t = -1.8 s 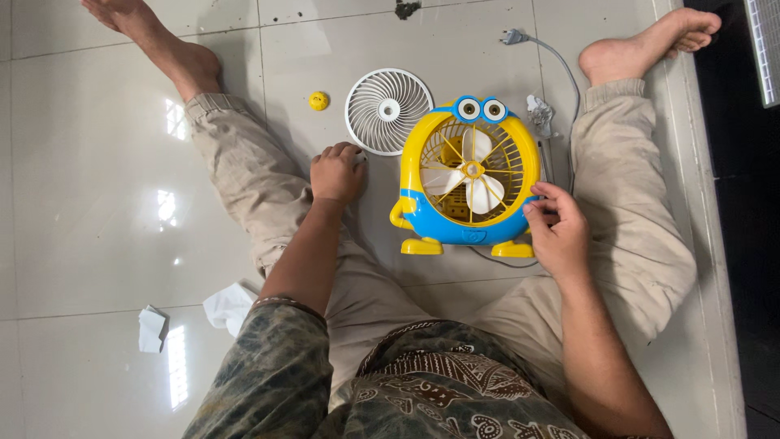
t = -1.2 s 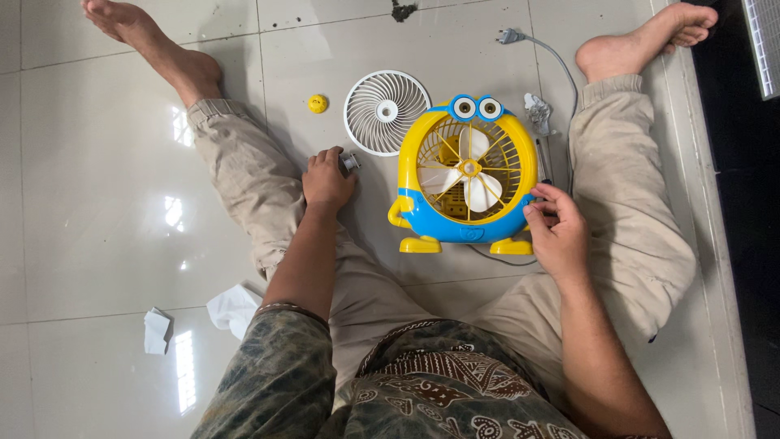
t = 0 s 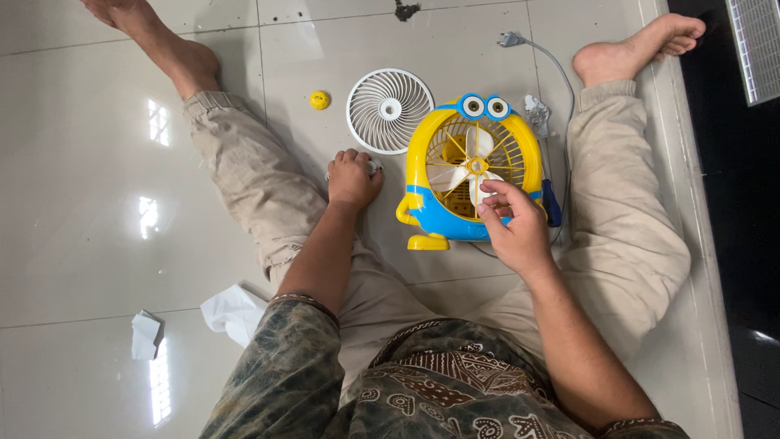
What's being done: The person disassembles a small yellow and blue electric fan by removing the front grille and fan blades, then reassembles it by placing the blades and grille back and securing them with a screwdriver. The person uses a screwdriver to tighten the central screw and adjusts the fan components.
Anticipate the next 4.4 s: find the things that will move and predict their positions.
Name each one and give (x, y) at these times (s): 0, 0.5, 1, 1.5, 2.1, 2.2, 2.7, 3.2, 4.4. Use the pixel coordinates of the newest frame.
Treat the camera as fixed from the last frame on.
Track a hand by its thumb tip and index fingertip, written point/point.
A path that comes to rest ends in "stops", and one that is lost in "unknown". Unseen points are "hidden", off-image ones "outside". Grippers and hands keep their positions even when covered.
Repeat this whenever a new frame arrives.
white flanged plastic hub piece: hidden hidden hidden hidden hidden hidden (425, 179) (458, 192) (430, 186)
small white round cap nut: hidden hidden (330, 145) (350, 146) stops
left hand: (378, 173)/(368, 161) (380, 171)/(371, 155) (343, 153)/(327, 139) (377, 174)/(371, 155) (377, 169)/(372, 160) (378, 166)/(372, 158) (413, 180)/(428, 172) (439, 185)/(463, 180) (415, 187)/(435, 179)
right hand: (479, 207)/(484, 184) (483, 208)/(487, 185) (489, 210)/(494, 186) (490, 209)/(495, 186) (492, 212)/(497, 189) (492, 212)/(496, 190) (479, 194)/(475, 174) (483, 200)/(476, 185) (557, 123)/(547, 105)

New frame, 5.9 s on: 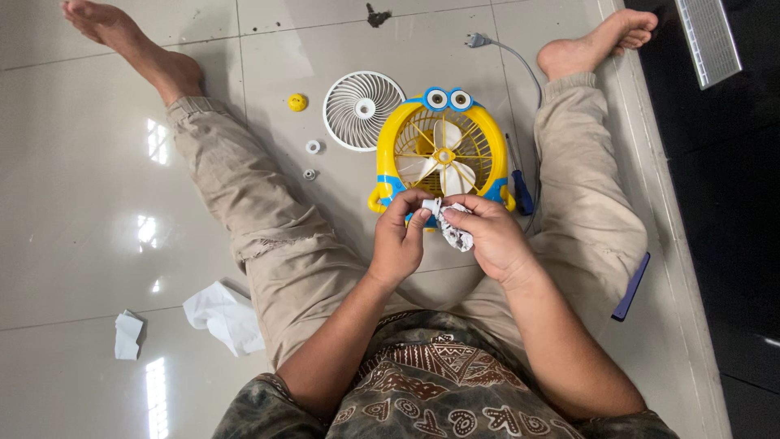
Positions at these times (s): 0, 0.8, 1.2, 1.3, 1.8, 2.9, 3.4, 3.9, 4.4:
white flanged plastic hub piece: (431, 207) (406, 190) (452, 186) (454, 187) (461, 186) (439, 159) (437, 159) (432, 164) (441, 165)
crumpled dirty tissue: (456, 228) (500, 96) stops
left hand: (426, 212)/(427, 200) (400, 191)/(405, 184) (446, 196)/(443, 178) (453, 198)/(450, 181) (447, 191)/(453, 173) (405, 180)/(409, 159) (403, 181)/(409, 159) (411, 178)/(411, 154) (442, 173)/(440, 162)
right hand: (448, 211)/(440, 205) (519, 138)/(517, 144) (467, 200)/(467, 177) (466, 200)/(465, 177) (463, 191)/(468, 177) (438, 163)/(442, 151) (436, 164)/(440, 153) (433, 170)/(434, 157) (445, 170)/(455, 151)

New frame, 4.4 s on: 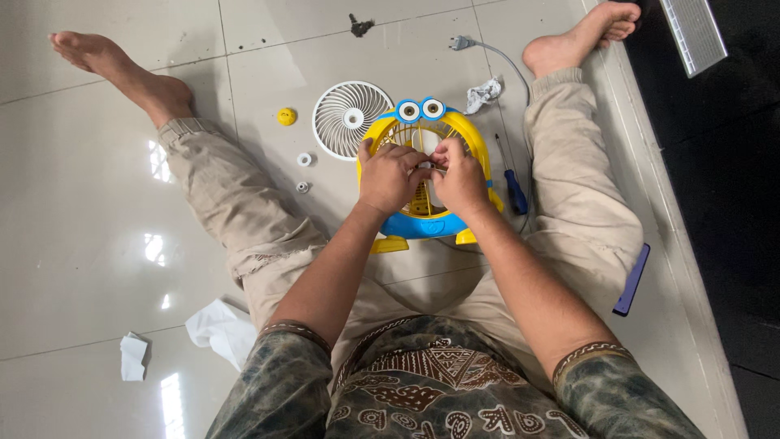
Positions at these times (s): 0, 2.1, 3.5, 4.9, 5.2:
white flanged plastic hub piece: (425, 165) (424, 143) (414, 157) (420, 155) (422, 158)
blue-handled screwdriver: (512, 182) (512, 182) (508, 166) (605, 272) (635, 199)
left hand: (427, 171)/(424, 161) (421, 151)/(413, 142) (417, 166)/(417, 152) stops
right hand: (431, 169)/(438, 150) (477, 153)/(486, 141) (511, 171)/(513, 163) (603, 277)/(618, 270) (617, 211)/(641, 209)

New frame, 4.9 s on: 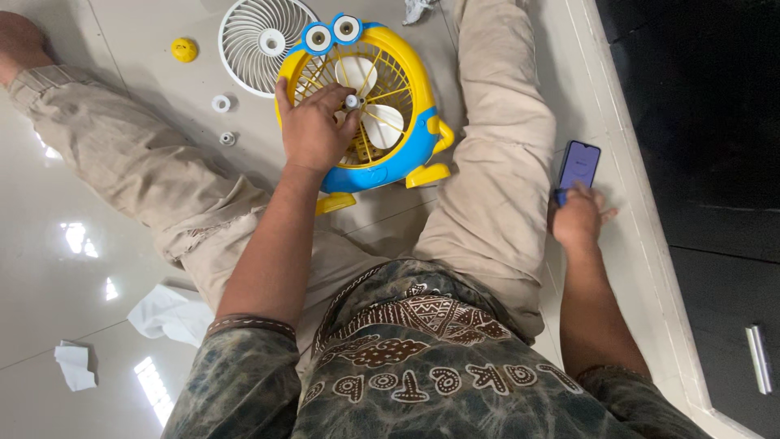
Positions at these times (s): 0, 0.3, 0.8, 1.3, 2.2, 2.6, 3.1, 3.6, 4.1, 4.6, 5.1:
blue-handled screwdriver: (561, 196) (598, 122) (405, 80) (380, 84) (366, 86) (361, 87) (357, 87) (364, 83) (321, 98) stops
right hand: (559, 202)/(572, 192) (577, 137)/(600, 132) (432, 83)/(423, 68) (408, 77)/(397, 69) (381, 80)/(374, 68) (381, 82)/(367, 55) (367, 90)/(378, 42) (397, 75)/(384, 53) (351, 95)/(344, 70) (348, 101)/(342, 74) (355, 94)/(338, 56)

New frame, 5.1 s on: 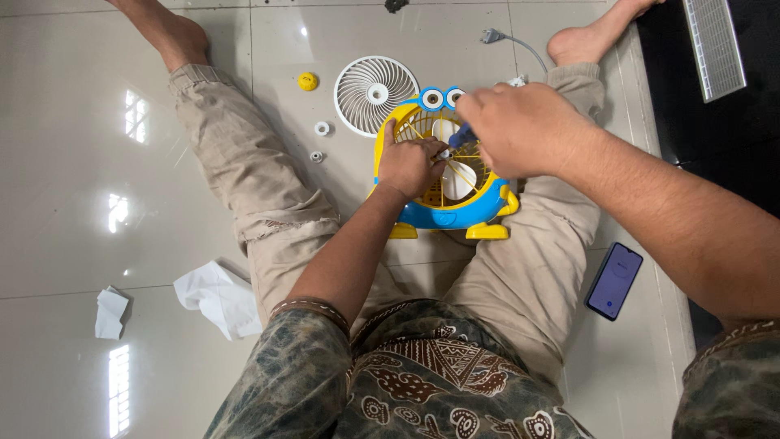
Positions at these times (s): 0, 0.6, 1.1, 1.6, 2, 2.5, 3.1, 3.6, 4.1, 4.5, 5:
blue-handled screwdriver: (459, 139) (453, 144) (451, 149) (463, 134) (490, 138) (481, 142) (475, 133) (479, 139) (490, 132) (471, 142) (468, 141)
right hand: (478, 146)/(476, 116) (456, 148)/(483, 115) (451, 162)/(470, 127) (459, 137)/(479, 107) (500, 143)/(518, 120) (494, 152)/(499, 125) (474, 142)/(493, 102) (477, 136)/(507, 108) (494, 124)/(509, 104) (472, 139)/(490, 121) (467, 131)/(498, 115)

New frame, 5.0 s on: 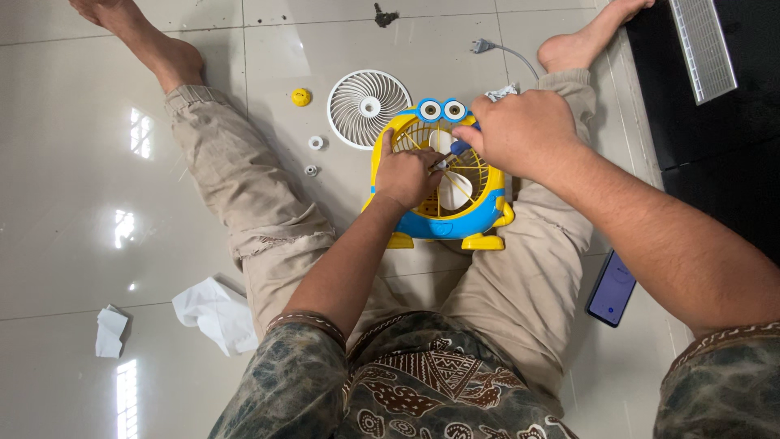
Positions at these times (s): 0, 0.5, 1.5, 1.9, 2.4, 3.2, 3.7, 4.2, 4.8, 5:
blue-handled screwdriver: (461, 146) (463, 144) (459, 143) (481, 149) (484, 149) (479, 154) (481, 147) (461, 148) stops
left hand: (442, 175)/(442, 159) (441, 175)/(440, 161) (442, 174)/(440, 160) (441, 173)/(440, 160) (442, 175)/(440, 165) (444, 176)/(443, 166) (436, 181)/(444, 156) (407, 183)/(401, 160) (399, 179)/(402, 167) (398, 179)/(403, 165)
right hand: (459, 137)/(489, 120) (455, 160)/(490, 140) (458, 149)/(467, 121) (485, 153)/(491, 127) (492, 146)/(518, 129) (476, 150)/(505, 132) (489, 149)/(494, 128) (469, 151)/(472, 127) stops

